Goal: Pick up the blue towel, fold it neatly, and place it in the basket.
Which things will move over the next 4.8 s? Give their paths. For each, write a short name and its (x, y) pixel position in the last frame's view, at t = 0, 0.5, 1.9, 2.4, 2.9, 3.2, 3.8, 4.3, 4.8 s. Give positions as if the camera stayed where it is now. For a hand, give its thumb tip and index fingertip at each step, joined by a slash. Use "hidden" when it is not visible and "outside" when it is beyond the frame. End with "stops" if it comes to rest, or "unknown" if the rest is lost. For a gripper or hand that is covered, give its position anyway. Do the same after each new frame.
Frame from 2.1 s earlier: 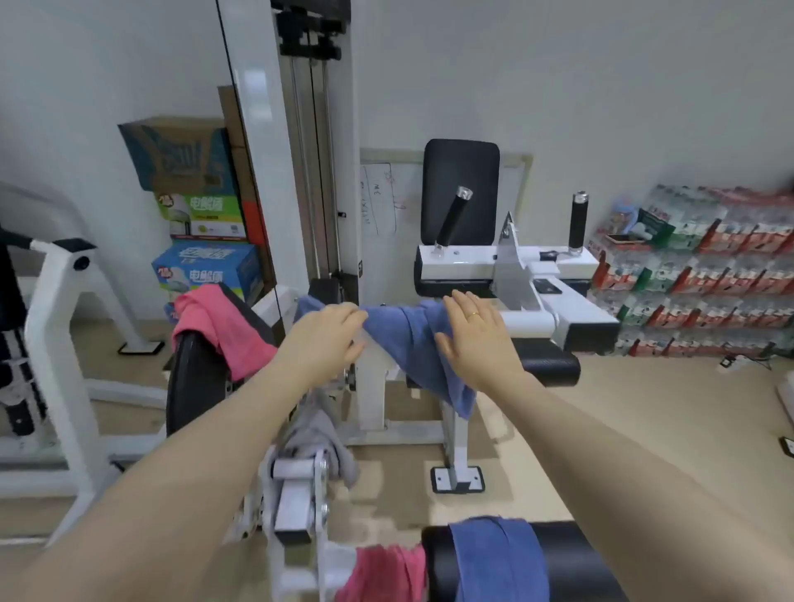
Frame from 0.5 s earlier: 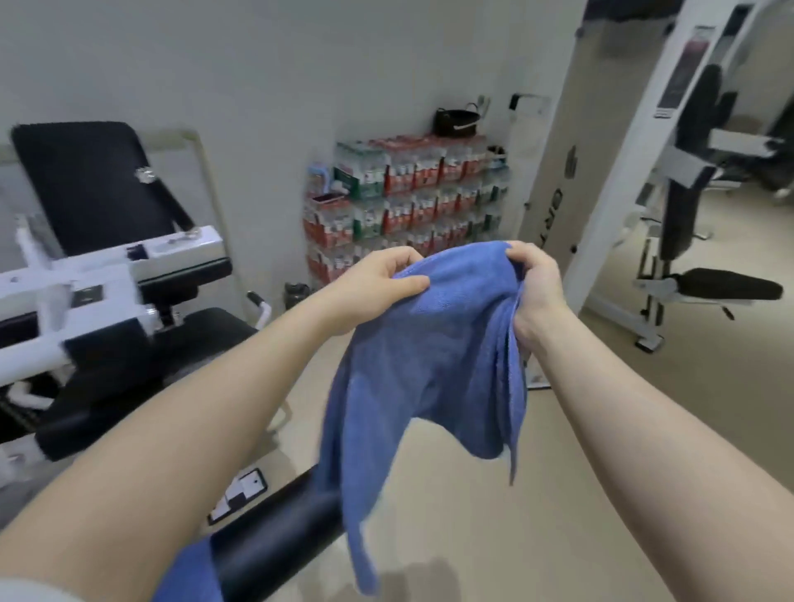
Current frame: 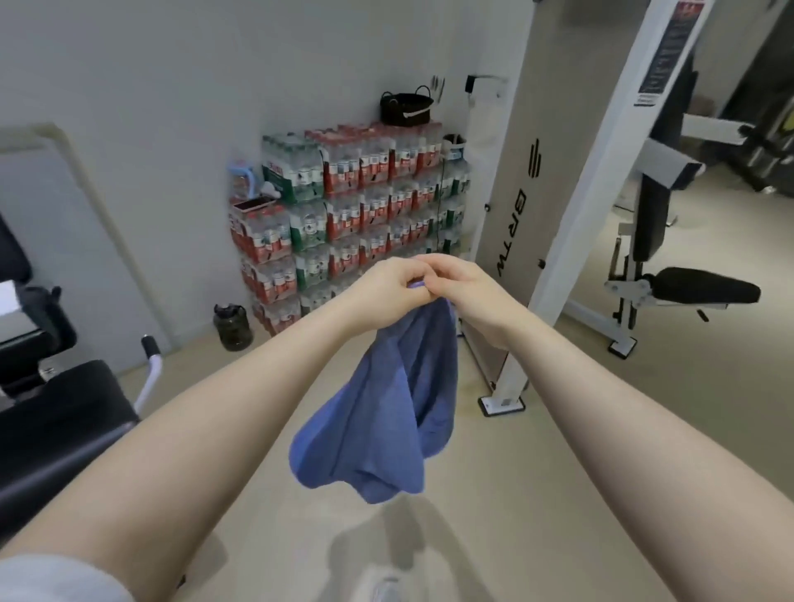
blue towel: (387, 403) (447, 235) (345, 126) (328, 143) (330, 150) (334, 148) (345, 144) (342, 141) (331, 151)
left hand: (434, 280)/(436, 289) (440, 175)/(439, 182) (323, 109)/(321, 116) (305, 114)/(305, 116) (337, 131)/(335, 130) (339, 129)/(334, 127) (342, 128)/(332, 126) (318, 125)/(313, 126) (279, 141)/(277, 146)
right hand: (421, 270)/(402, 261) (442, 191)/(426, 187) (352, 106)/(350, 102) (328, 117)/(328, 121) (349, 132)/(352, 127) (356, 123)/(359, 122) (363, 122)/(366, 122) (331, 118)/(325, 119) (286, 132)/(284, 135)

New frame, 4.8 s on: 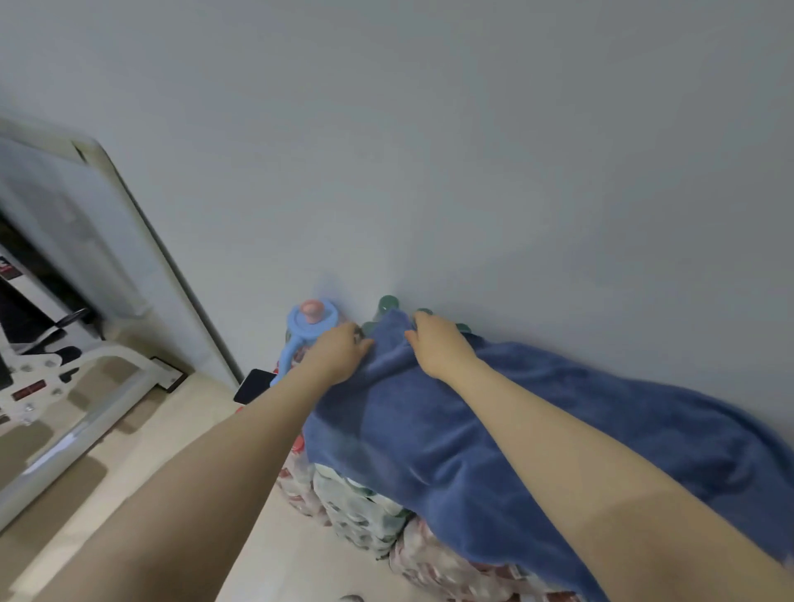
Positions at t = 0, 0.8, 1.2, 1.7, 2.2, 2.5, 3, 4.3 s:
blue towel: (490, 465) (434, 432) (499, 461) (493, 436) (514, 466) (530, 475) (504, 466) (473, 456)
left hand: (369, 337)/(358, 346) (362, 306)/(367, 299) (543, 425)/(559, 396) (713, 568)/(723, 510) (716, 564)/(715, 512) (708, 563)/(707, 507) (464, 430)/(480, 393) (379, 424)/(398, 371)
right hand: (410, 328)/(416, 324) (396, 314)/(412, 277) (603, 447)/(625, 410) (772, 587)/outside outside outside (593, 444)/(590, 382) (391, 387)/(390, 385)

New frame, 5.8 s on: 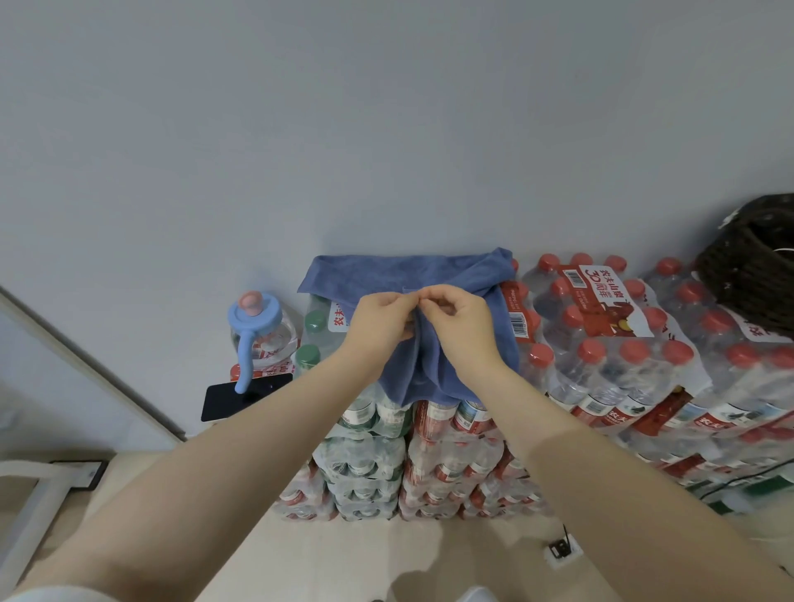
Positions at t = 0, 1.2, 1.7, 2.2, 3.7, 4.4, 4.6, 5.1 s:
blue towel: (416, 292) (562, 382) outside (595, 479) (538, 324) (557, 334) (557, 333) (584, 346)
left hand: (417, 295)/(425, 313) (422, 227)/(454, 251) (420, 426)/(465, 444) (412, 380)/(417, 359) (430, 316)/(426, 319) (451, 374)/(448, 377) (443, 379)/(430, 370) (465, 413)/(466, 383)
right hand: (422, 299)/(413, 294) (680, 384)/(651, 361) outside (727, 380)/(740, 380) (638, 319)/(625, 300) (636, 378)/(628, 377) (652, 383)/(644, 379) (701, 406)/(682, 391)

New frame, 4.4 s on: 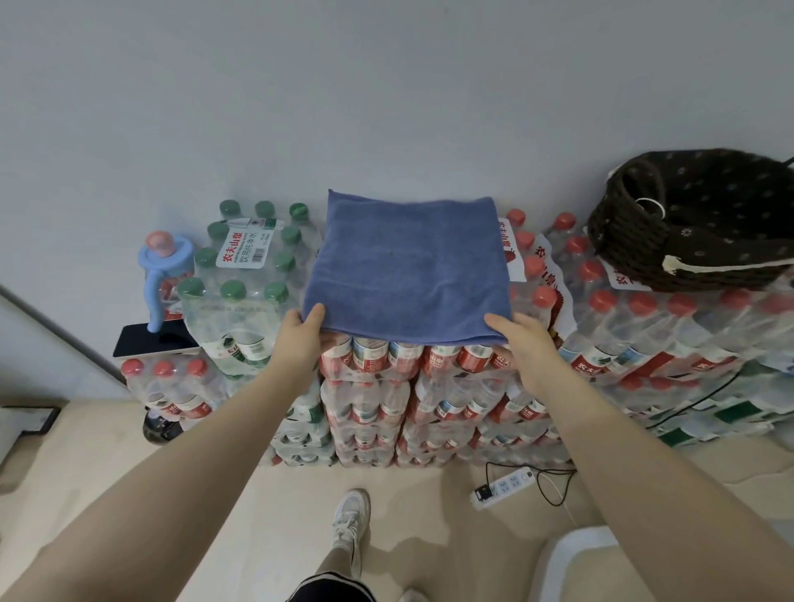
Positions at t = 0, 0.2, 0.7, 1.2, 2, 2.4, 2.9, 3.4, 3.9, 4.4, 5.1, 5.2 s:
blue towel: (412, 269) (414, 269) (423, 276) (427, 251) (409, 242) (412, 236) (416, 232) (427, 232) (447, 224) (421, 232) (411, 237) (408, 234)
left hand: (317, 306)/(319, 311) (310, 310)/(304, 304) (319, 339)/(329, 314) (322, 250)/(330, 251) (329, 208)/(327, 221) (328, 196)/(323, 203) (407, 225)/(401, 201) (451, 224)/(451, 197) (512, 256)/(504, 211) (403, 209)/(398, 194) (402, 219)/(376, 214) (404, 214)/(381, 215)
right hand: (490, 315)/(485, 315) (506, 321)/(504, 319) (534, 337)/(520, 325) (536, 256)/(528, 253) (500, 208)/(504, 216) (508, 206)/(512, 213) (449, 215)/(467, 202) (485, 232)/(510, 243) (517, 208)/(518, 218) (441, 216)/(440, 204) (410, 238)/(444, 197) (419, 226)/(445, 196)

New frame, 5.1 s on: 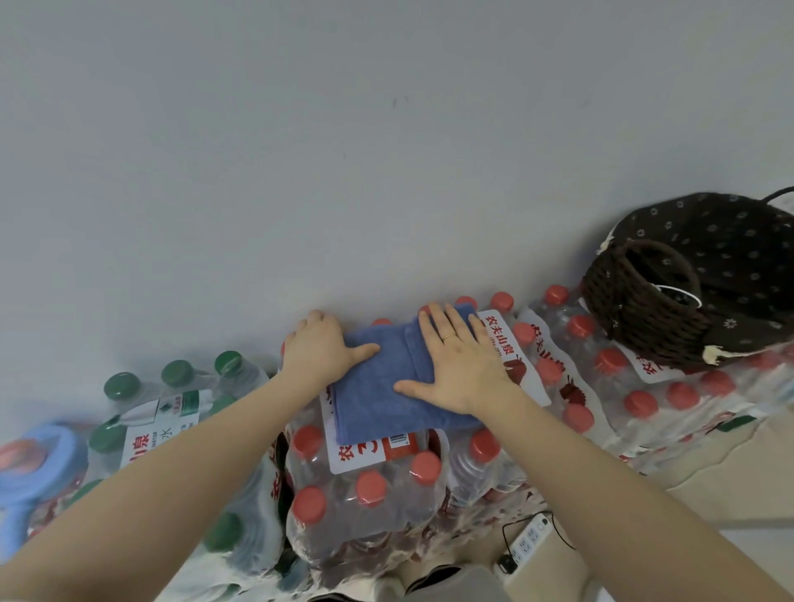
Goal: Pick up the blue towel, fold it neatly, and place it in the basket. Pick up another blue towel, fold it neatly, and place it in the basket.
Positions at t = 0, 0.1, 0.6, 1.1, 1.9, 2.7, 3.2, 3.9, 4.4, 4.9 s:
blue towel: (397, 375) (392, 375) (404, 374) (466, 376) (468, 371) outside (771, 225) (777, 232) (770, 232) outside
left hand: (375, 343)/(338, 338) (377, 339)/(347, 346) (388, 328)/(358, 303) (450, 325)/(449, 310) (440, 396)/(475, 327) (741, 197)/(725, 165) (722, 217)/(704, 215) (702, 259)/(684, 254) (656, 304)/(676, 270) (520, 279)/(503, 279)
right hand: (395, 377)/(422, 306) (403, 358)/(423, 304) (424, 372)/(434, 352) (461, 337)/(476, 327) (501, 371)/(489, 350) outside (793, 245)/outside (715, 274)/(687, 243) (709, 270)/(691, 242) (551, 232)/(539, 243)

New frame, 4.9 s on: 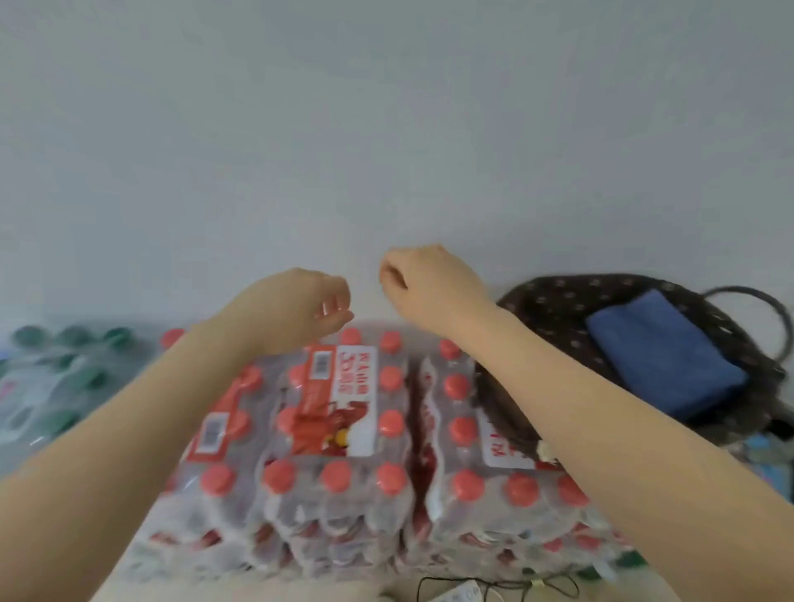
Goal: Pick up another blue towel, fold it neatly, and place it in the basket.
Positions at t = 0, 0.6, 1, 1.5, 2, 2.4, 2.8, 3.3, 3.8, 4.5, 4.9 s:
left hand: (337, 319)/(333, 315) outside unknown
right hand: (374, 280)/(375, 289) outside unknown

